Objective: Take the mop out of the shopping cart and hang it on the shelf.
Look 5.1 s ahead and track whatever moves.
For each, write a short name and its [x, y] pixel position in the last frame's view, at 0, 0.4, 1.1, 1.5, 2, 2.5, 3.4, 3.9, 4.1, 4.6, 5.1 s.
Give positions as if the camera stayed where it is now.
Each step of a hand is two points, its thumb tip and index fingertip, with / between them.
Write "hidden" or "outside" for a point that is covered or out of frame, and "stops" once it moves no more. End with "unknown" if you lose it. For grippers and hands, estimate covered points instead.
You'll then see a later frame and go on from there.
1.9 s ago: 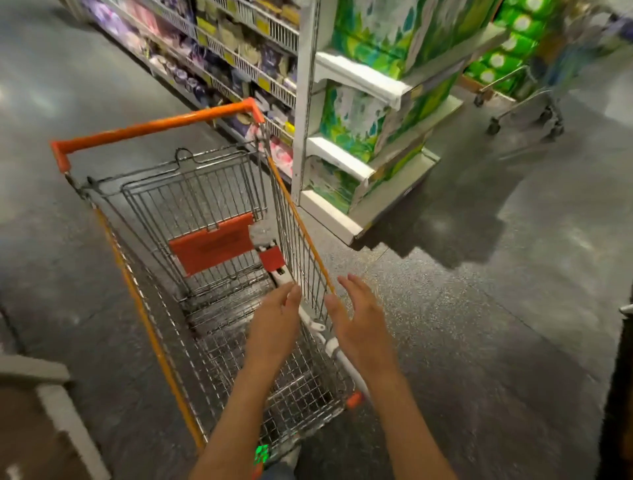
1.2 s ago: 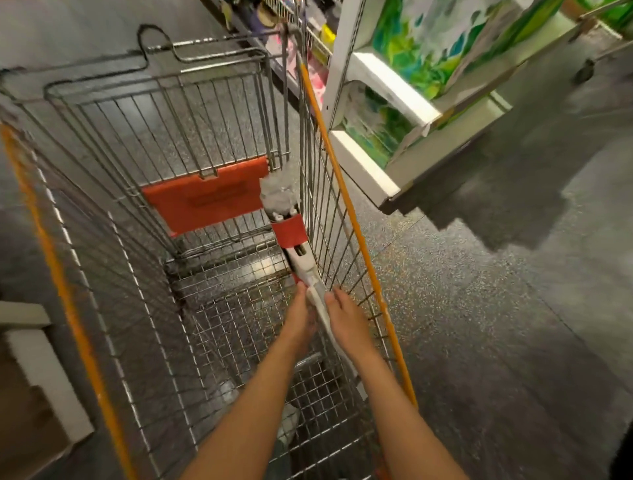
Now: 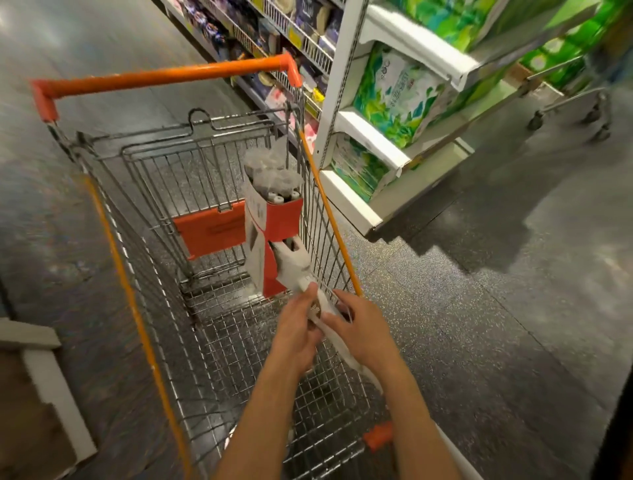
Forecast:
sponge mop with red and white card sleeve: [341, 344] [404, 387] outside hidden hidden hidden hidden hidden hidden hidden hidden
left hand: [317, 289]/[324, 288] [374, 279]/[372, 288] outside unknown
right hand: [321, 312]/[322, 289] [372, 336]/[388, 284] outside unknown

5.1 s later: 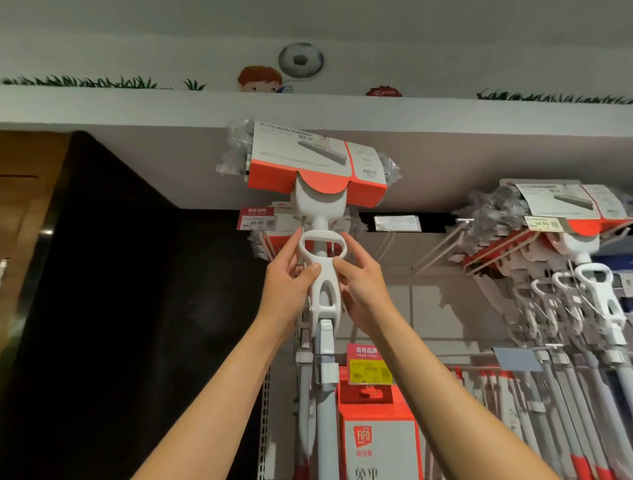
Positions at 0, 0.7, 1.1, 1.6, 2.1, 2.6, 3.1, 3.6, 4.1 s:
sponge mop with red and white card sleeve: [325, 295] [309, 281] [311, 283] [306, 303] [303, 311] [302, 311] [302, 318] stops
left hand: [316, 268]/[300, 229] [303, 260]/[292, 230] [305, 266]/[297, 240] [300, 287]/[294, 261] [298, 294]/[292, 268] [291, 285]/[295, 271] [282, 338]/[277, 310] outside/[184, 446] unknown
right hand: [329, 264]/[333, 235] [310, 258]/[313, 239] [313, 268]/[315, 248] [309, 287]/[314, 264] [309, 294]/[313, 271] [310, 292]/[305, 277] [316, 338]/[321, 311] outside/[275, 427] outside

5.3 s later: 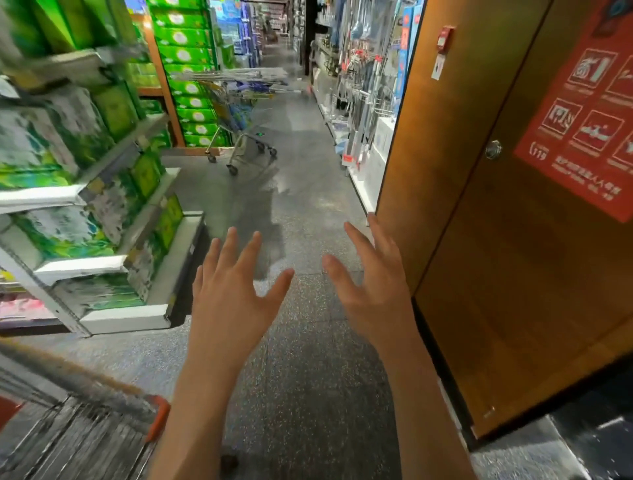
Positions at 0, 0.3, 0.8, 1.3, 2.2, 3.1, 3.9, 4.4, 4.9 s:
left hand: [293, 268]/[258, 228] [338, 193]/[307, 166] [333, 153]/[308, 140] [303, 107]/[287, 101] [294, 78]/[281, 76] [267, 65]/[260, 66] [260, 51]/[252, 52] [252, 43]/[247, 44] [249, 48]/[245, 49]
right hand: [326, 256]/[342, 217] [368, 181]/[377, 159] [350, 145]/[354, 132] [315, 102]/[323, 94] [307, 77]/[312, 74] [276, 62]/[281, 61] [266, 50]/[267, 50] [257, 42]/[260, 42] [254, 47]/[256, 47]

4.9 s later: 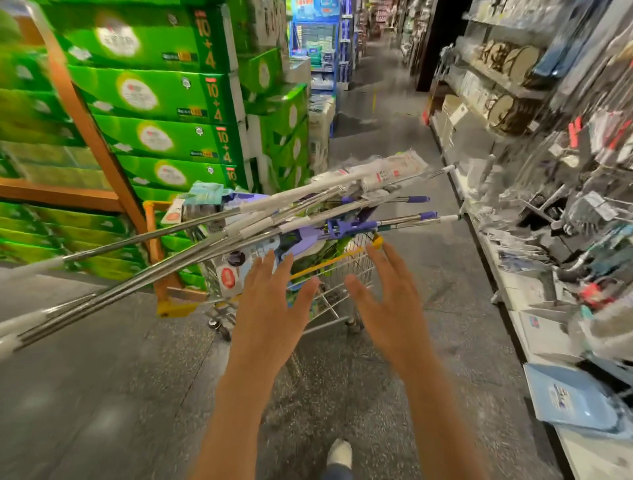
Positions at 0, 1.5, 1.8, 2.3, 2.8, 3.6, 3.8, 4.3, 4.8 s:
white and steel mop with plastic-wrapped head: [252, 220] [274, 229] [275, 233] [272, 226] [267, 182] [348, 152] [383, 163] [451, 164] [546, 113]
left hand: [316, 276]/[291, 245] [315, 177]/[313, 180] [318, 179]/[315, 189] [319, 171]/[313, 183] [330, 135]/[319, 148] [444, 142]/[437, 141] [476, 157]/[473, 159] [522, 200]/[527, 211] [596, 200]/[595, 202]
right hand: [346, 273]/[366, 237] [327, 173]/[339, 181] [332, 181]/[340, 185] [332, 171]/[335, 172] [348, 135]/[347, 134] [469, 163]/[468, 160] [506, 195]/[507, 197] [577, 253]/[574, 255] [620, 290]/[591, 299]

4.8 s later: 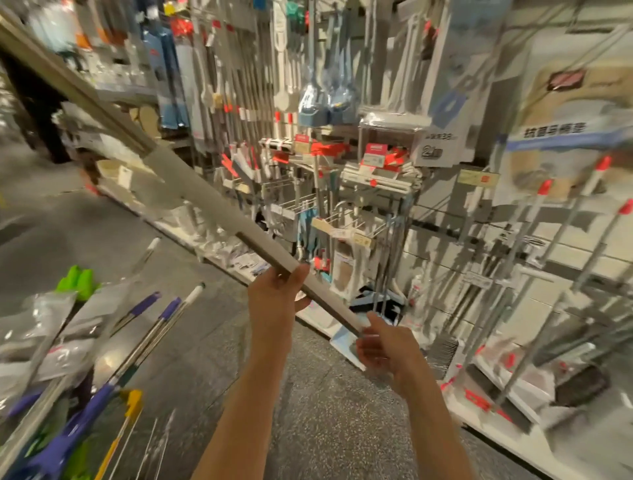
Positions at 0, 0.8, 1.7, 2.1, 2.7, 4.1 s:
white and steel mop with plastic-wrapped head: [203, 196] [341, 120] [456, 138] [460, 157] [437, 181] [454, 213]
left hand: [306, 267]/[305, 268] [356, 202]/[352, 214] [433, 205]/[434, 194] [433, 187]/[436, 182] [437, 167]/[439, 161] [456, 203]/[452, 210]
right hand: [366, 315]/[359, 335] [362, 257]/[356, 246] [447, 150]/[439, 145] [454, 161]/[445, 168] [433, 189]/[425, 195] [450, 222]/[444, 222]

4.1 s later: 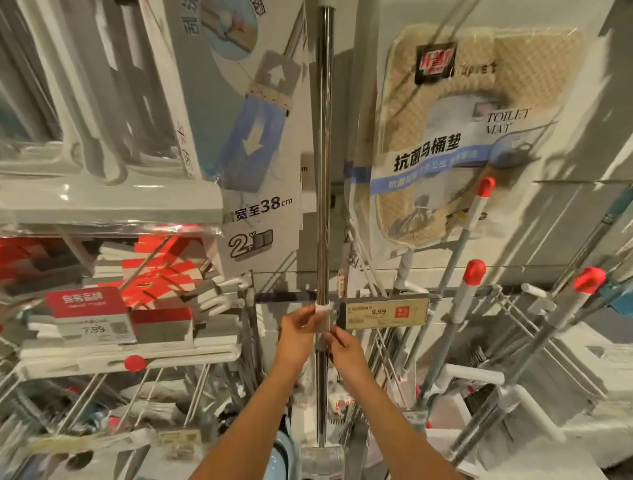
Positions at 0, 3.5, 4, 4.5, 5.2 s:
white and steel mop with plastic-wrapped head: [322, 312] [320, 274] [320, 274] [320, 274] hidden

